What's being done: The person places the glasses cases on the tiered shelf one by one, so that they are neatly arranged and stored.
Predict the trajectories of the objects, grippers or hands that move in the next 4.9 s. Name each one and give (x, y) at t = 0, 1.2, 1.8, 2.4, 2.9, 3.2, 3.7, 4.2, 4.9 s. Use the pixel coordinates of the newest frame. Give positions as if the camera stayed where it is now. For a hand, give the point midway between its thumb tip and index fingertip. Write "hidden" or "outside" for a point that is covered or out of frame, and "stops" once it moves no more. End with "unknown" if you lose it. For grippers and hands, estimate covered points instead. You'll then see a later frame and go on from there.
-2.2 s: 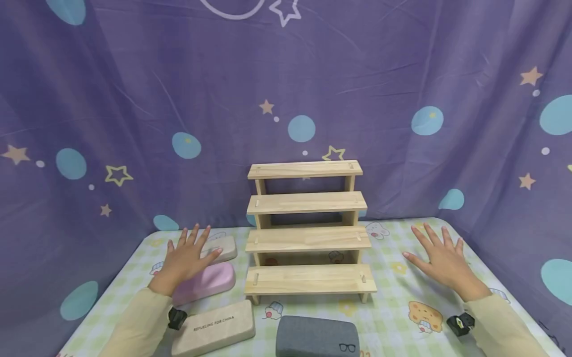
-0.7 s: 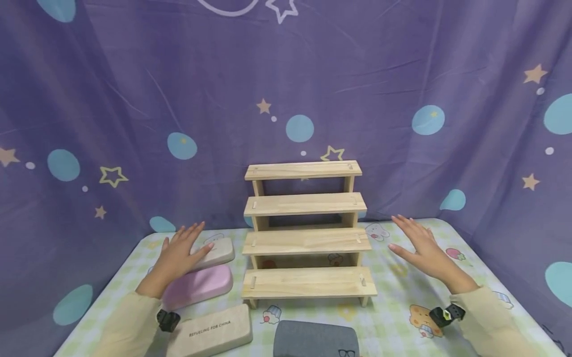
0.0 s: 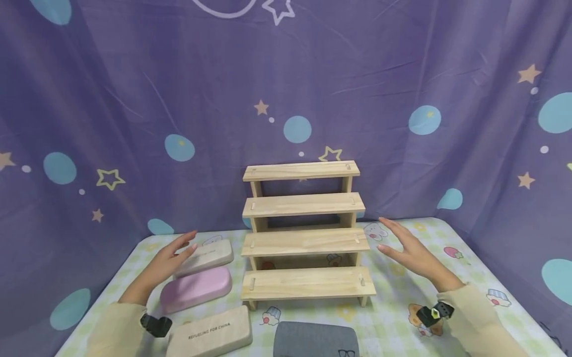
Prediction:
white glasses case: (204, 256) (204, 256) (204, 256) (204, 256) (201, 257) (202, 256) (201, 255) (188, 244) (193, 206)
left hand: (189, 238) (166, 259) (171, 260) (176, 261) (179, 260) (180, 261) (179, 258) (164, 247) (168, 207)
right hand: (372, 232) (352, 234) stops

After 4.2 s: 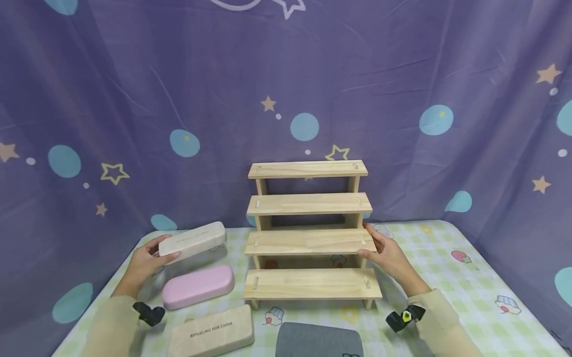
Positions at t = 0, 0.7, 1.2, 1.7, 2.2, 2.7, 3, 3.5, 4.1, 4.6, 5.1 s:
white glasses case: (192, 242) (197, 203) (224, 179) (245, 172) (268, 163) (292, 156) (302, 158) (304, 160) stops
left hand: (167, 243) (172, 203) (197, 178) (219, 171) (241, 161) (266, 153) (277, 153) (279, 154) (280, 157) (262, 156) (233, 189)

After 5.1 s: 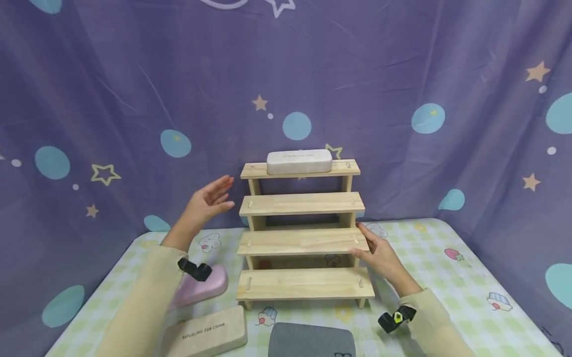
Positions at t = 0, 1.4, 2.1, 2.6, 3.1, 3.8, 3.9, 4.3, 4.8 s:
pink glasses case: (197, 287) (197, 287) (191, 284) (194, 283) (191, 281) (187, 269) (186, 265) (191, 251) (209, 237)
left hand: (224, 189) (167, 274) (174, 283) (175, 287) (172, 285) (169, 269) (168, 265) (171, 252) (190, 237)

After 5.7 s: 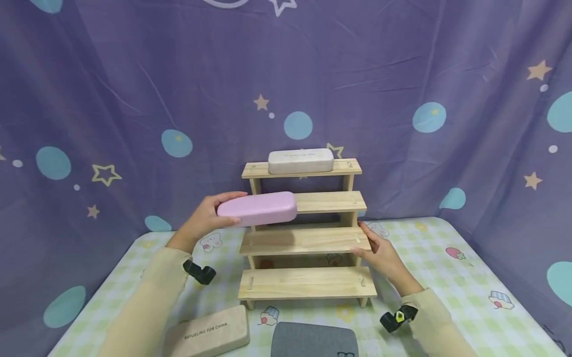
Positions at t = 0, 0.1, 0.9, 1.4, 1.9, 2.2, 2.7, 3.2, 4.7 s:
pink glasses case: (256, 208) (262, 207) (293, 195) (298, 196) stops
left hand: (237, 207) (242, 204) (274, 194) (280, 194) (281, 193) (282, 193) (276, 193) (249, 202) (192, 303)

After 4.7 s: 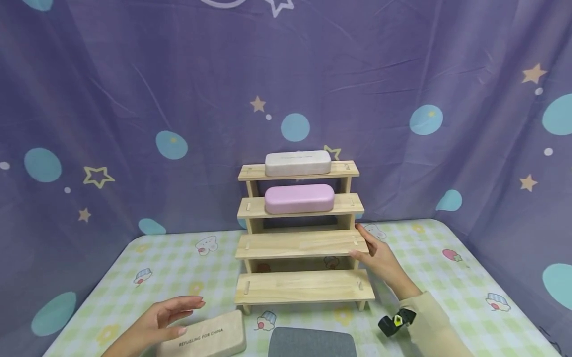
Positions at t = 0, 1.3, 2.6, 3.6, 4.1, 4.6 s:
beige glasses case with lettering: (202, 337) (203, 336) (202, 333) (198, 337) (209, 331) (240, 310)
left hand: (187, 308) (177, 334) (175, 332) (170, 330) (181, 320) (211, 303)

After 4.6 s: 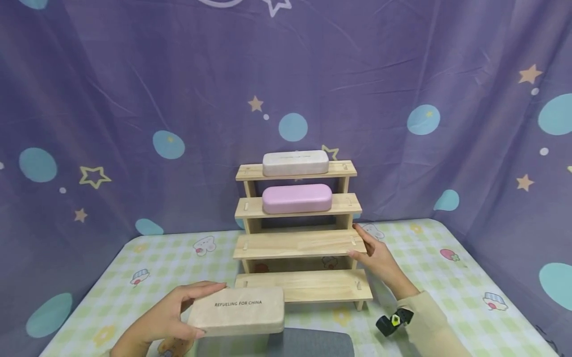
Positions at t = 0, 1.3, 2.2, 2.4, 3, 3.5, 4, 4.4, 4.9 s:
beige glasses case with lettering: (236, 310) (293, 243) (301, 238) stops
left hand: (209, 303) (266, 242) (277, 236) (276, 237) (276, 237) (269, 237) (246, 251) (247, 281) (254, 317)

